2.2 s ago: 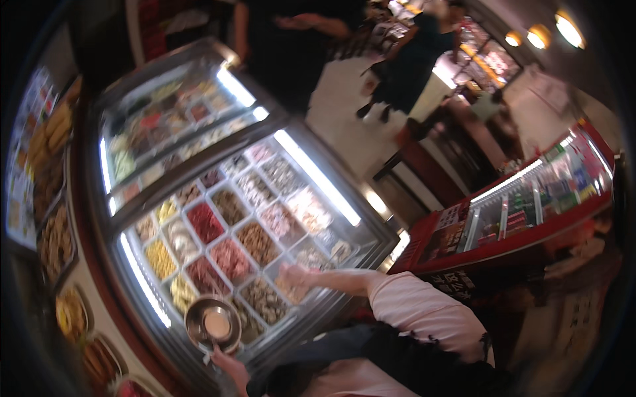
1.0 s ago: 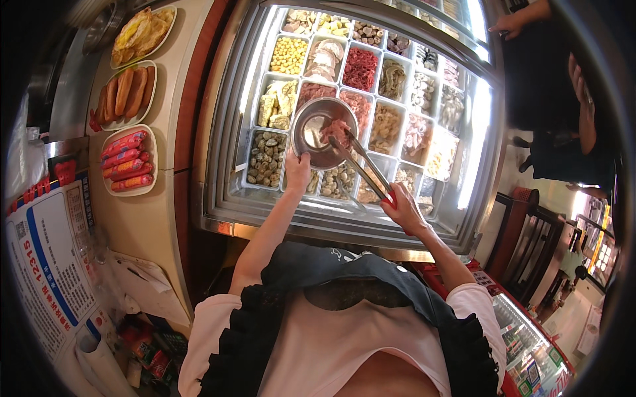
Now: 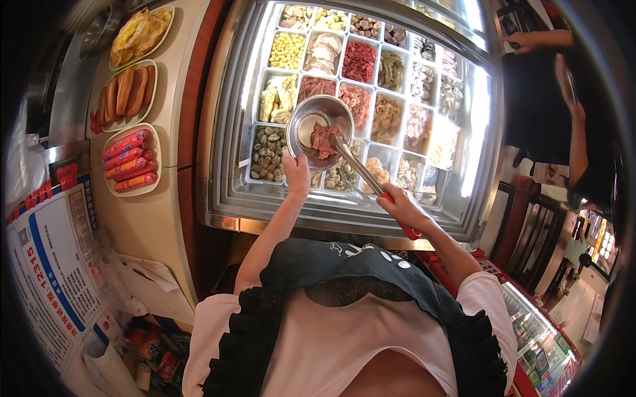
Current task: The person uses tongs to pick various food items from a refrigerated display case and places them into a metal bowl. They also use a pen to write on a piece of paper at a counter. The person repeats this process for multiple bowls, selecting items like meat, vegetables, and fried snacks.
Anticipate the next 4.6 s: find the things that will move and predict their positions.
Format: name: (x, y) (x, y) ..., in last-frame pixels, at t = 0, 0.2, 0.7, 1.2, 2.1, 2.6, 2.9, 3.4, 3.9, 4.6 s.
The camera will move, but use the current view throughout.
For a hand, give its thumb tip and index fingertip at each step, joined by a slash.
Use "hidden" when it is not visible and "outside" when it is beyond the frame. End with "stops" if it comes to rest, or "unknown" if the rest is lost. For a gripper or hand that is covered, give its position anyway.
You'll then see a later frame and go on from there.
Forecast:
metal bowl: (320, 132) (320, 129) (322, 131) (315, 133) (253, 144) (252, 143) (254, 139) (242, 166) (232, 240) (233, 236)
red-handled metal tongs: (372, 181) (371, 169) (362, 158) (374, 164) (330, 151) (331, 171) (343, 178) (336, 175) (290, 168) (292, 170)
portion of raw pink meat: (325, 140) (327, 136) (328, 141) (324, 139) (269, 147) (268, 144) (268, 142) (261, 167) (249, 236) (249, 231)
left hand: (301, 155)/(302, 148) (300, 152)/(301, 146) (301, 154)/(302, 146) (294, 154)/(293, 145) (242, 173)/(241, 163) (241, 170)/(239, 160) (243, 164)/(240, 156) (229, 193)/(227, 183) (230, 268)/(226, 259) (230, 263)/(226, 255)
right hand: (381, 201)/(383, 194) (387, 198)/(391, 182) (385, 191)/(388, 178) (390, 201)/(397, 178) (341, 159)/(334, 155) (352, 173)/(352, 169) (361, 186)/(359, 177) (360, 187)/(356, 172) (307, 166)/(307, 163) (311, 170)/(311, 168)

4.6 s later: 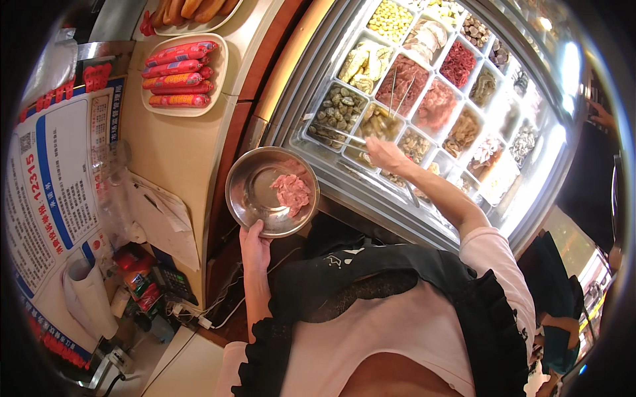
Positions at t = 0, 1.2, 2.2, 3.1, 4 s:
metal bowl: (272, 192) (292, 184) hidden (298, 184) (282, 191)
red-handled metal tongs: (354, 142) (381, 141) (356, 142) (367, 146) (351, 149)
portion of raw pink meat: (291, 193) (311, 189) hidden (318, 190) (301, 194)
bunch of clams: hidden (298, 165) hidden (298, 168) (280, 175)
left hand: (259, 221)/(257, 209) (274, 211)/(275, 200) unknown
right hand: (373, 150)/(374, 148) (403, 162)/(401, 144) (377, 146)/(381, 146) (400, 180)/(398, 157) (371, 162)/(374, 158)

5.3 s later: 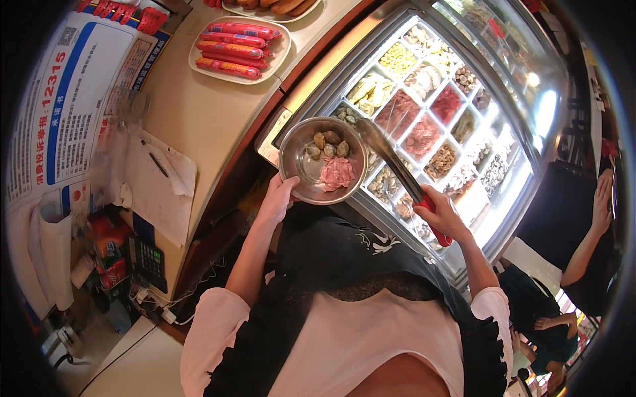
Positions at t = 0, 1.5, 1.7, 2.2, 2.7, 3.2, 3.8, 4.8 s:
metal bowl: (322, 161) (288, 175) (288, 174) (287, 175) (289, 173) (290, 172) (334, 152) (380, 102)
red-handled metal tongs: (402, 177) (349, 160) (345, 157) (346, 160) (359, 167) (368, 169) (395, 167) (396, 17)
portion of raw pink meat: (337, 174) (305, 183) (305, 182) (303, 183) (306, 181) (306, 180) (346, 166) (393, 118)
bunch of clams: (328, 146) (291, 158) (290, 158) (289, 158) (292, 157) (293, 155) (341, 136) (387, 89)
left hand: (298, 178)/(301, 172) (268, 196)/(270, 187) (268, 196)/(269, 187) (267, 197)/(268, 187) (269, 195)/(271, 186) (271, 194)/(272, 185) (307, 168)/(311, 161) (356, 114)/(362, 112)
right hand: (417, 209)/(418, 191) (363, 169)/(364, 167) (357, 163)/(359, 159) (363, 171)/(364, 170) (360, 176)/(361, 177) (373, 180)/(373, 179) (405, 203)/(410, 181) (403, 33)/(399, 40)

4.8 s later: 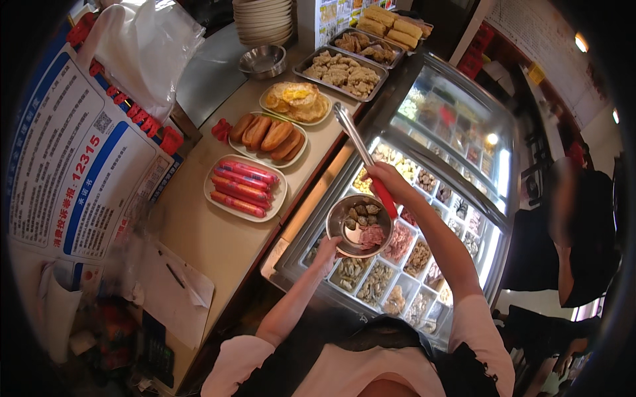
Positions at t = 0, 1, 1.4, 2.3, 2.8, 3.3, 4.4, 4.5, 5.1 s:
metal bowl: (359, 225) (358, 184) (389, 185) (409, 228) (411, 233) (409, 233) (415, 223) (410, 222) (391, 228)
red-handled metal tongs: (365, 157) (356, 112) (432, 191) (426, 272) (422, 284) (421, 292) (436, 302) (436, 302) (428, 283)
portion of raw pink meat: (371, 236) (367, 195) (396, 197) (404, 242) (417, 247) (412, 246) (415, 237) (412, 237) (391, 242)
bunch of clams: (363, 213) (358, 174) (389, 175) (411, 210) (422, 228) (417, 225) (428, 221) (422, 219) (400, 223)
fried egg: (293, 95) (316, 72) (393, 132) (398, 215) (402, 220) (395, 220) (405, 216) (401, 214) (378, 212)
left hand: (341, 238)/(345, 235) (341, 192)/(344, 192) (375, 196)/(376, 190) (387, 232)/(388, 224) (390, 236)/(391, 228) (387, 238)/(388, 230) (394, 227)/(397, 222) (391, 227)/(393, 222) (369, 226)/(370, 221)
right hand: (371, 171)/(369, 175) (361, 128)/(364, 127) (438, 214)/(439, 205) (423, 295)/(425, 289) (423, 297)/(418, 301) (427, 297)/(415, 299) (440, 308)/(431, 307) (439, 309)/(430, 307) (424, 291)/(426, 292)

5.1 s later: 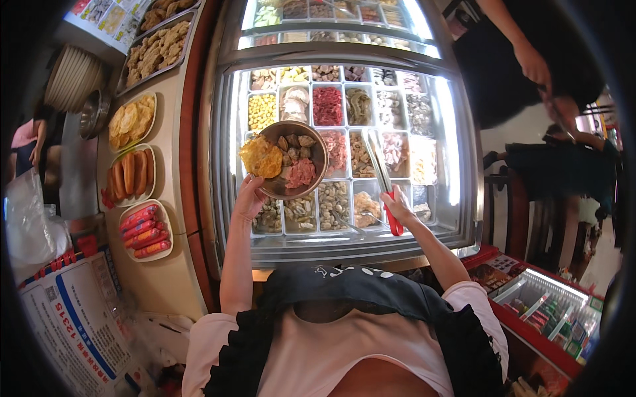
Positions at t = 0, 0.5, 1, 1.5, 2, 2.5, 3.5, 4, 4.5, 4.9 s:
metal bowl: (289, 160) (285, 152) (276, 143) (290, 165) (295, 179) (285, 195) (247, 227) (202, 251) (168, 242) (140, 222)
red-handled metal tongs: (383, 180) (356, 142) (359, 147) stops
portion of raw pink meat: (300, 174) (294, 167) (288, 158) (294, 184) (297, 199) (289, 218) (257, 245) (214, 270) (181, 261) (152, 240)
bunch of clams: (296, 148) (289, 140) (284, 130) (303, 156) (311, 171) (302, 188) (258, 214) (211, 240) (174, 230) (146, 209)
fried egg: (261, 157) (255, 149) (250, 141) (268, 148) (272, 159) (263, 176) (217, 214) (174, 239) (143, 232) (119, 216)
left hand: (261, 177)/(264, 168) (254, 167)/(258, 160) (249, 157)/(252, 149) (254, 159)/(264, 155) (255, 192)/(270, 181) (251, 211)/(265, 199) (218, 253)/(230, 231) (178, 277)/(189, 257) (149, 269)/(162, 248) unknown
right hand: (381, 193)/(386, 191) (356, 162)/(375, 151) (358, 162)/(379, 148) (326, 141)/(312, 142) (333, 157)/(317, 155) (331, 172)/(318, 168) (359, 186)/(351, 169) (256, 281)/(235, 270) (217, 268)/(195, 257) (215, 261)/(194, 249)

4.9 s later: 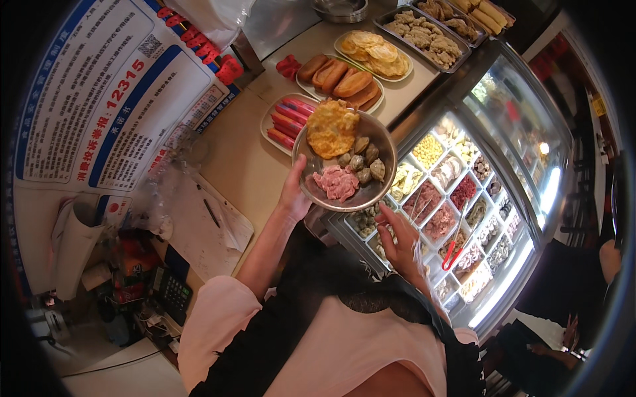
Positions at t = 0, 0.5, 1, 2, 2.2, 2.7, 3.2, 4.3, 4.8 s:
metal bowl: (338, 124) (328, 75) (276, 24) hidden hidden hidden hidden hidden hidden
portion of raw pink meat: (329, 147) (320, 97) (274, 37) hidden hidden hidden hidden hidden hidden
bunch of clams: (359, 126) (348, 78) (285, 28) hidden hidden hidden hidden hidden hidden
fried egg: (325, 95) (314, 52) (261, 21) hidden hidden hidden hidden hidden hidden
black pen: (210, 210) (210, 210) (210, 210) (210, 210) (211, 209) (184, 239) (188, 230) stops
right hand: (383, 228)/(384, 206) (410, 233)/(411, 218) (427, 237)/(427, 227) (232, 209)/(223, 209) (219, 210)/(216, 210) (191, 240)/(181, 240) (185, 235)/(186, 235) stops

